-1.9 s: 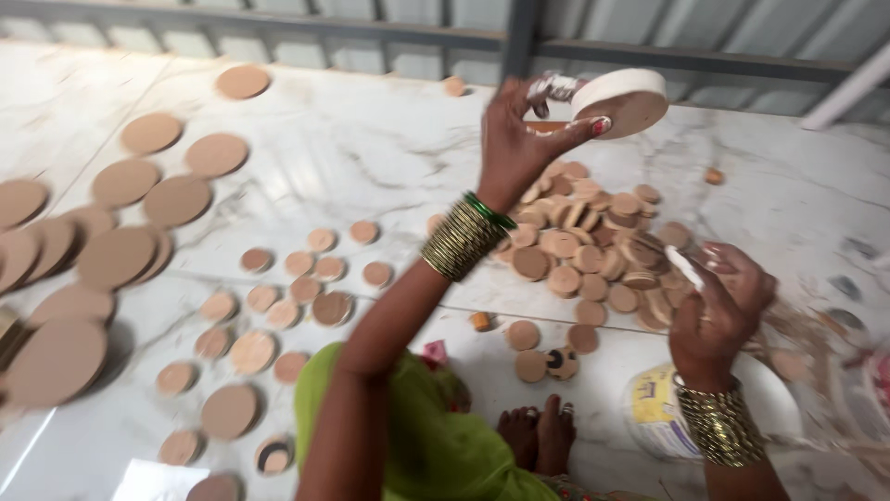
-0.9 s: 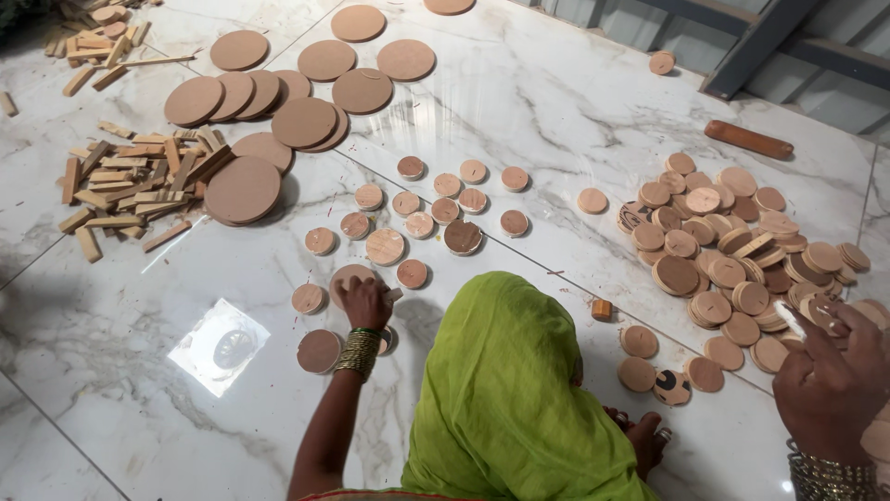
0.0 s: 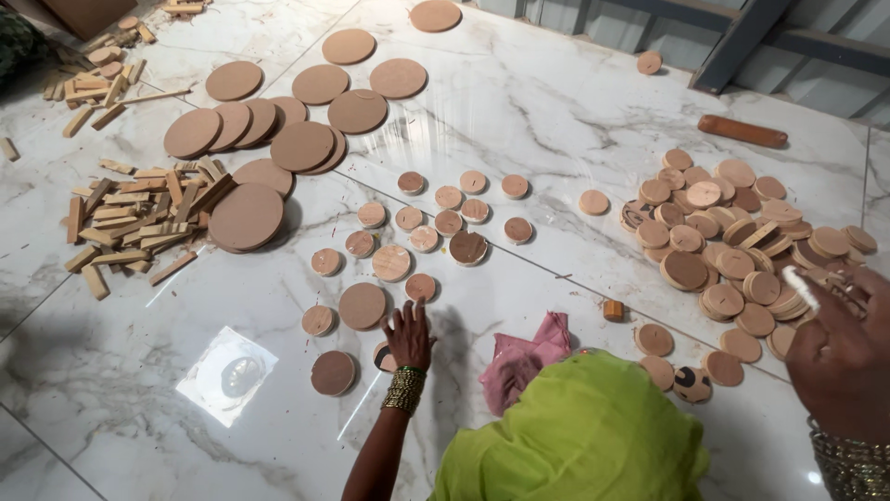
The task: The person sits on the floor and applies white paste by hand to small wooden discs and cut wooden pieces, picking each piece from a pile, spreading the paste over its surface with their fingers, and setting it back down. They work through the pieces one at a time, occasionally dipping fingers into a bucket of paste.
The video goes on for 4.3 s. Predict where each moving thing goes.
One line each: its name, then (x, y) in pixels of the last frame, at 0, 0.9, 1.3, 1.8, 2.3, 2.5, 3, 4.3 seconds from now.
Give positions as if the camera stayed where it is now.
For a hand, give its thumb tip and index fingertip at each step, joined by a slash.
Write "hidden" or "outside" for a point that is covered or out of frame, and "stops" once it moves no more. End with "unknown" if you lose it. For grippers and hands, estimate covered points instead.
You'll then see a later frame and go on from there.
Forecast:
thick wooden disc with a small dark mark: (722, 301) (722, 301) (722, 301) (722, 301) (722, 301) (736, 323) (843, 375) outside
left hand: (437, 336)/(419, 290) (518, 387)/(524, 371) (487, 286)/(491, 267) (673, 249)/(700, 228) (724, 335)/(752, 315) (721, 350)/(761, 311) (826, 395)/(838, 375) outside
right hand: (828, 320)/(803, 282) outside (869, 318)/(871, 265) outside outside outside outside outside

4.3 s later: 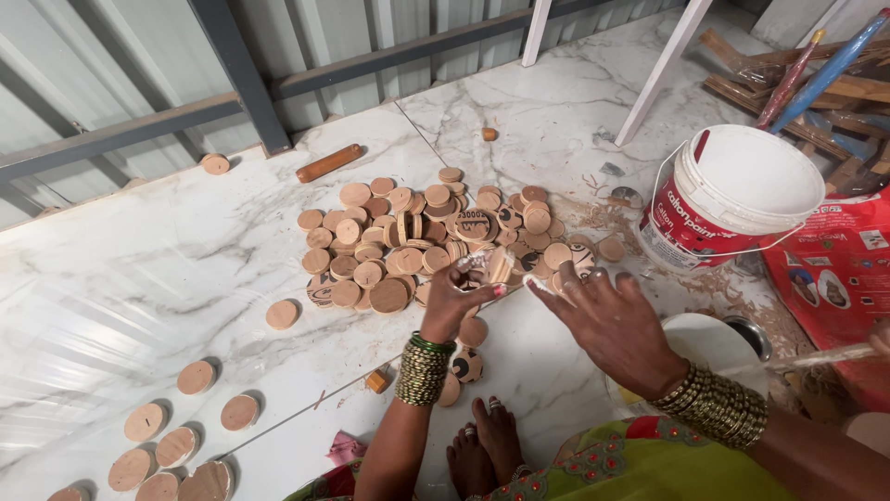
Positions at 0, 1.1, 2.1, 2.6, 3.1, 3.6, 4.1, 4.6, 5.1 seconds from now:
thick wooden disc with a small dark mark: (498, 267) (457, 253) (489, 266) (476, 253) (491, 265) (486, 267) (464, 252) (475, 262) (482, 268)
left hand: (504, 294)/(496, 259) (463, 286)/(449, 232) (488, 300)/(477, 246) (480, 287)/(467, 236) (498, 297)/(479, 244) (504, 292)/(467, 243) (476, 279)/(447, 231) (482, 289)/(467, 237) (484, 301)/(473, 240)
right hand: (581, 310)/(532, 271) (524, 277)/(504, 245) (522, 258)/(511, 241) (519, 295)/(477, 265) (531, 265)/(502, 226) (542, 263)/(506, 227) (529, 286)/(481, 266) (530, 279)/(487, 245) (531, 272)/(507, 266)

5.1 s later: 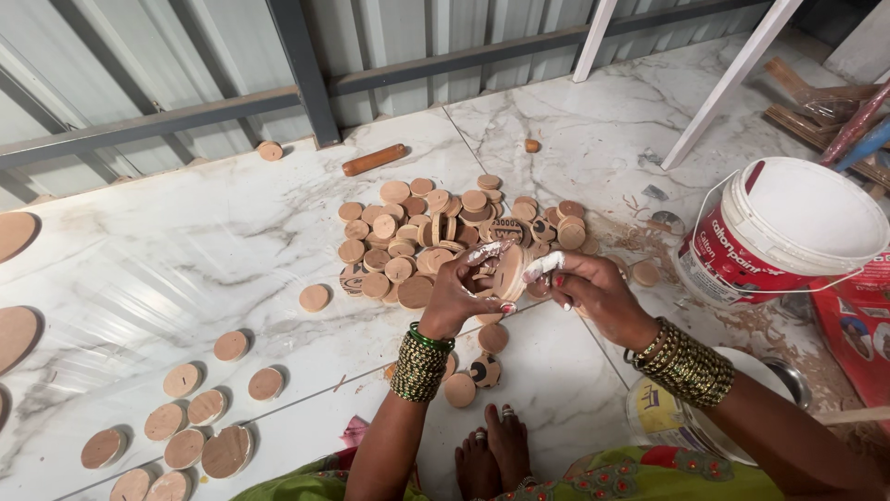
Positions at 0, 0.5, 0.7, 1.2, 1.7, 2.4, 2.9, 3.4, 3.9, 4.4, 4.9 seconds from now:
thick wooden disc with a small dark mark: (509, 273) (508, 269) (504, 264) (503, 256) (473, 249) (499, 272) (516, 276) (500, 269) (481, 250) (472, 244) (473, 244)
left hand: (508, 307)/(504, 246) (506, 303)/(501, 244) (501, 299)/(497, 241) (508, 274)/(508, 256) (480, 258)/(471, 239) (507, 282)/(498, 259) (511, 293)/(509, 278) (505, 277)/(488, 269) (485, 260)/(469, 251) (475, 253)/(458, 245) (478, 253)/(461, 245)
right hand: (558, 284)/(534, 275) (553, 284)/(537, 247) (553, 289)/(537, 247) (551, 278)/(531, 232) (633, 353)/(633, 338) (535, 316)/(520, 257) (556, 291)/(539, 243) (559, 300)/(530, 258) (515, 266)/(495, 243) (531, 255)/(516, 254) (526, 251)/(513, 247)

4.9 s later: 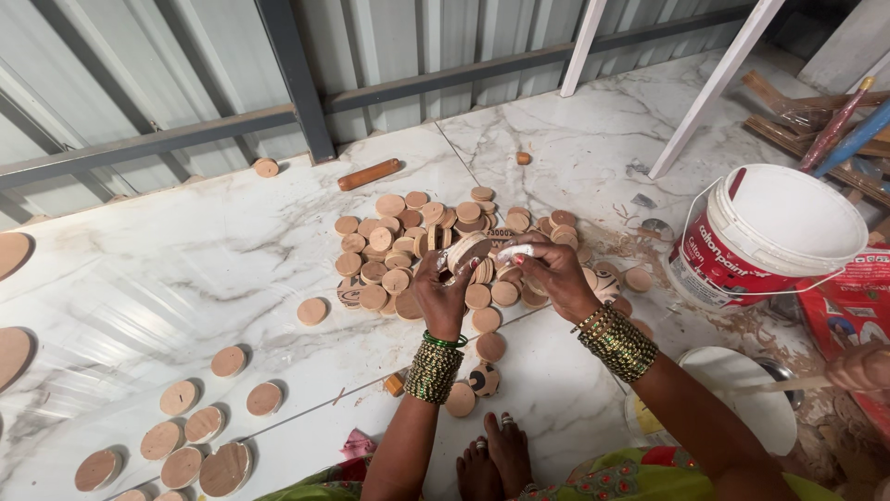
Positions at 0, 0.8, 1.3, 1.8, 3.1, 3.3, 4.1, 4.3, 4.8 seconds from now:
thick wooden disc with a small dark mark: (467, 253) (469, 254) (480, 259) (482, 259) (484, 260) (487, 259) (484, 257) stops
left hand: (473, 262)/(456, 255) (472, 261)/(455, 254) (483, 268)/(469, 258) (486, 270)/(469, 260) (489, 270)/(472, 261) (489, 270)/(473, 263) (486, 272)/(473, 254) (485, 272)/(475, 250) (480, 269)/(473, 247)
right hand: (519, 259)/(506, 255) (539, 235)/(527, 241) (541, 245)/(536, 257) (536, 243)/(522, 245) (553, 223)/(538, 243) (542, 235)/(528, 233) (510, 255)/(504, 238) (506, 277)/(505, 240) (512, 274)/(512, 261)

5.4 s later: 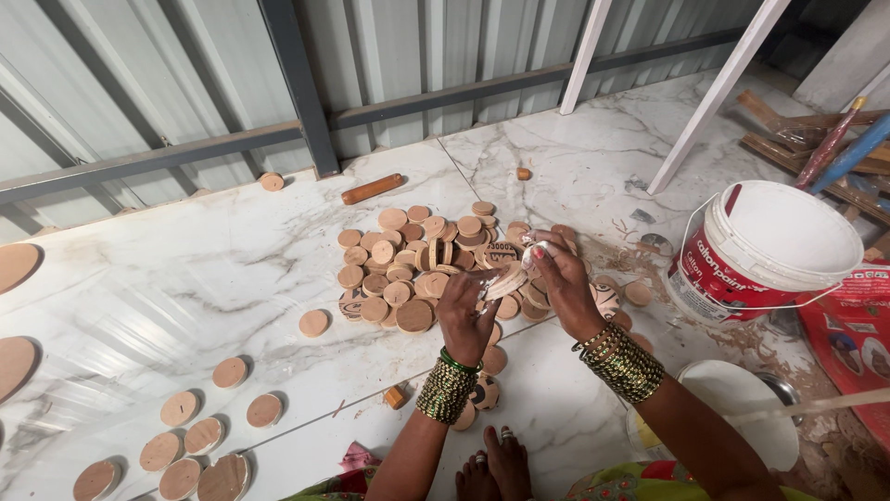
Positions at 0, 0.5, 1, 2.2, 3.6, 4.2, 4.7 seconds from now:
thick wooden disc with a small dark mark: (505, 281) (483, 271) (488, 277) (448, 267) (478, 282) (486, 289) (491, 290)
left hand: (496, 302)/(496, 271) (482, 285)/(474, 266) (495, 288)/(484, 266) (455, 279)/(441, 263) (483, 294)/(471, 278) (490, 298)/(481, 283) (494, 301)/(488, 281)
right hand: (538, 252)/(525, 252) (487, 300)/(481, 267) (522, 275)/(513, 263) (684, 400)/(689, 385) (692, 425)/(660, 405) (530, 447)/(530, 418) (473, 459)/(485, 434)

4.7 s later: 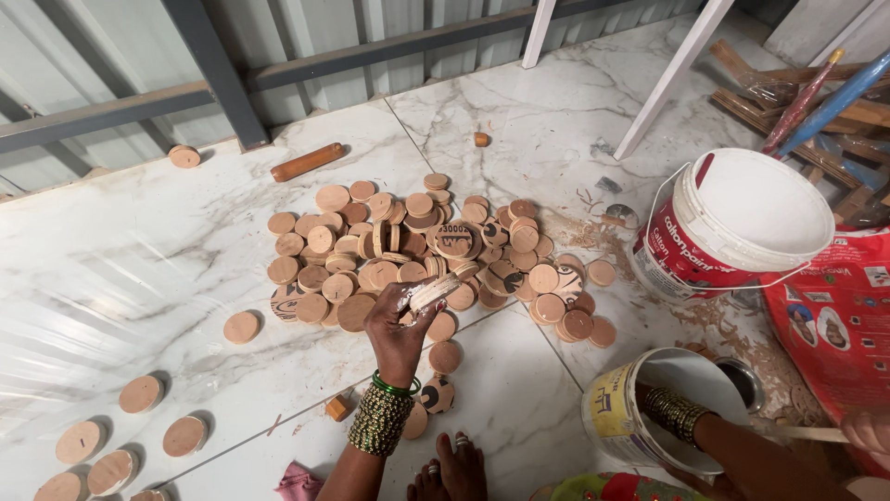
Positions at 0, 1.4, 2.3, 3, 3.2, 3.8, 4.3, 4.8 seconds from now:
thick wooden disc with a small dark mark: (434, 291) (482, 304) (432, 279) (416, 278) (414, 280) (419, 278) (415, 280) (416, 285)
left hand: (437, 304)/(430, 281) (484, 317)/(473, 294) (441, 288)/(424, 273) (426, 286)/(408, 270) stops
right hand: (427, 459)/(440, 431) (613, 291)/(599, 278) (481, 276)/(460, 249) (469, 300)/(443, 254) (465, 310)/(433, 266) (460, 274)/(449, 239) (456, 321)/(416, 292) (460, 306)/(426, 273)

